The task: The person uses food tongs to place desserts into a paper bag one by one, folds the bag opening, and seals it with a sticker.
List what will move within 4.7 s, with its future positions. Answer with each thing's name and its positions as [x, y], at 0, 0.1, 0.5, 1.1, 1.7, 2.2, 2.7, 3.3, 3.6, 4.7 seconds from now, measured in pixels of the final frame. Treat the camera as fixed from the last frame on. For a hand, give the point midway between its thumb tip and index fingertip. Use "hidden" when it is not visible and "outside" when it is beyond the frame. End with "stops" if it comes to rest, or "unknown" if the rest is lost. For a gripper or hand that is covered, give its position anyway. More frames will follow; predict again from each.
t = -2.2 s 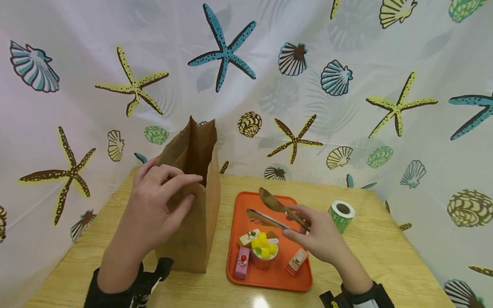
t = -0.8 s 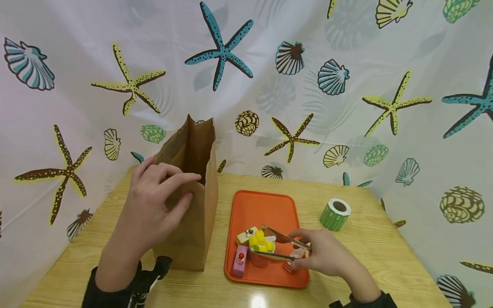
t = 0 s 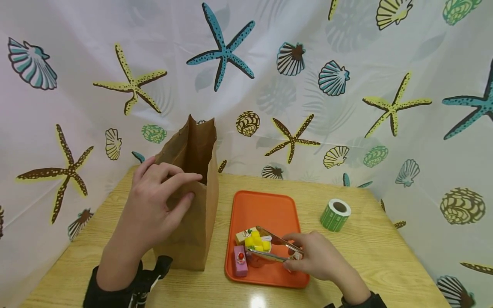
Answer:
metal food tongs: [277, 249] [277, 249] [280, 247] [285, 239] [289, 221] [289, 205] [285, 191] [280, 164] [267, 153] [228, 151]
dessert cup with yellow fruit: [258, 246] [258, 246] [260, 243] [266, 235] [269, 218] [265, 200] [258, 184] [249, 154] [236, 141] [195, 139]
right hand: [281, 248] [281, 248] [283, 248] [291, 239] [297, 224] [296, 208] [292, 196] [287, 172] [277, 161] [235, 158]

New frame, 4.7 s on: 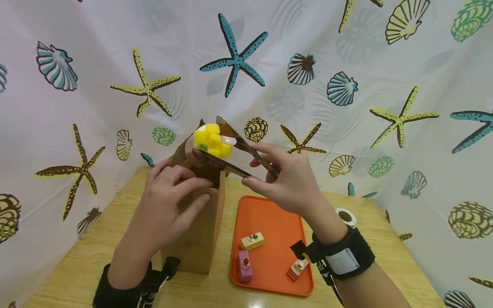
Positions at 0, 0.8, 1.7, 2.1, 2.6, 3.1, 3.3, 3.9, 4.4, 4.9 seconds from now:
metal food tongs: [240, 157] [247, 156] [285, 173] [293, 179] [290, 189] [288, 200] [287, 204] [288, 215] [285, 227] [282, 236]
right hand: [247, 164] [256, 164] [288, 178] [295, 184] [291, 195] [290, 202] [290, 206] [291, 216] [287, 227] [283, 235]

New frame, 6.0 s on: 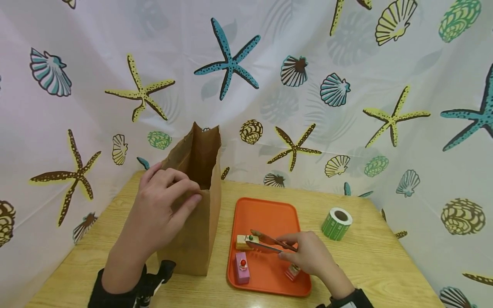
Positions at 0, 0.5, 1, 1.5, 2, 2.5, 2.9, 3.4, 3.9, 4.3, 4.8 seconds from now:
metal food tongs: [274, 244] [278, 239] [282, 231] [282, 222] [281, 211] [281, 201] [278, 191] [274, 182] [266, 174] [256, 167] [241, 169]
yellow cake slice: [247, 242] [252, 233] [257, 225] [257, 213] [252, 201] [249, 188] [246, 178] [238, 166] [226, 156] [211, 148] [191, 152]
right hand: [277, 243] [284, 239] [289, 234] [289, 225] [287, 216] [287, 206] [285, 198] [282, 190] [275, 182] [266, 176] [252, 178]

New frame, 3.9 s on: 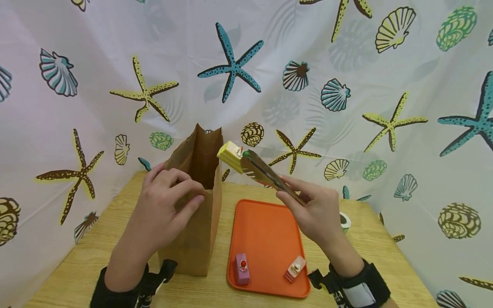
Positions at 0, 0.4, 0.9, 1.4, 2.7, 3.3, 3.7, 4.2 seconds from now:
metal food tongs: [268, 175] [259, 169] [245, 171] [242, 178] [255, 184] [257, 192] [260, 199] [260, 212]
yellow cake slice: [233, 157] [221, 149] [202, 153] [197, 178] hidden hidden hidden hidden
right hand: [277, 184] [269, 177] [256, 180] [251, 185] [264, 192] [266, 199] [267, 205] [266, 216]

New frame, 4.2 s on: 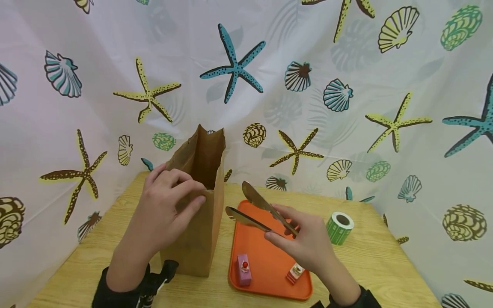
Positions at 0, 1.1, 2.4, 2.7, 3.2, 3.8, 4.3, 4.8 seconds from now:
metal food tongs: [261, 213] [260, 253] [261, 269] [261, 268] [262, 261] [267, 248] [272, 235] [276, 223]
purple-pink cake slice with red berry: [243, 269] [243, 269] [243, 269] [244, 266] [244, 261] [247, 244] [253, 230] [256, 216]
right hand: [268, 217] [267, 252] [267, 268] [266, 268] [268, 262] [272, 250] [277, 238] [282, 228]

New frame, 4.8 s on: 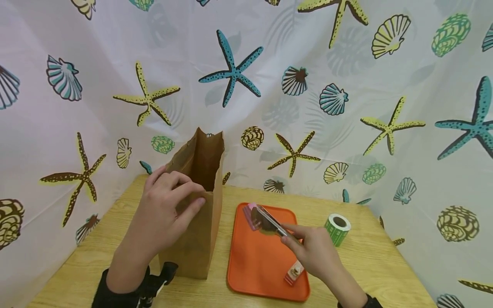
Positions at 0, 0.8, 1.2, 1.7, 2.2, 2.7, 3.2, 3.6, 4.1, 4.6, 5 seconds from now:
metal food tongs: [273, 224] [279, 208] [281, 201] [279, 194] [276, 189] [259, 179] [240, 179] [231, 177] [233, 179] [236, 181] [251, 186]
purple-pink cake slice with red berry: [253, 216] [257, 195] [259, 187] [255, 179] [251, 172] [233, 162] [207, 161] [197, 159] hidden hidden hidden
right hand: [279, 229] [284, 213] [285, 207] [283, 202] [280, 197] [266, 189] [246, 186] [237, 184] [240, 185] [246, 190] [261, 196]

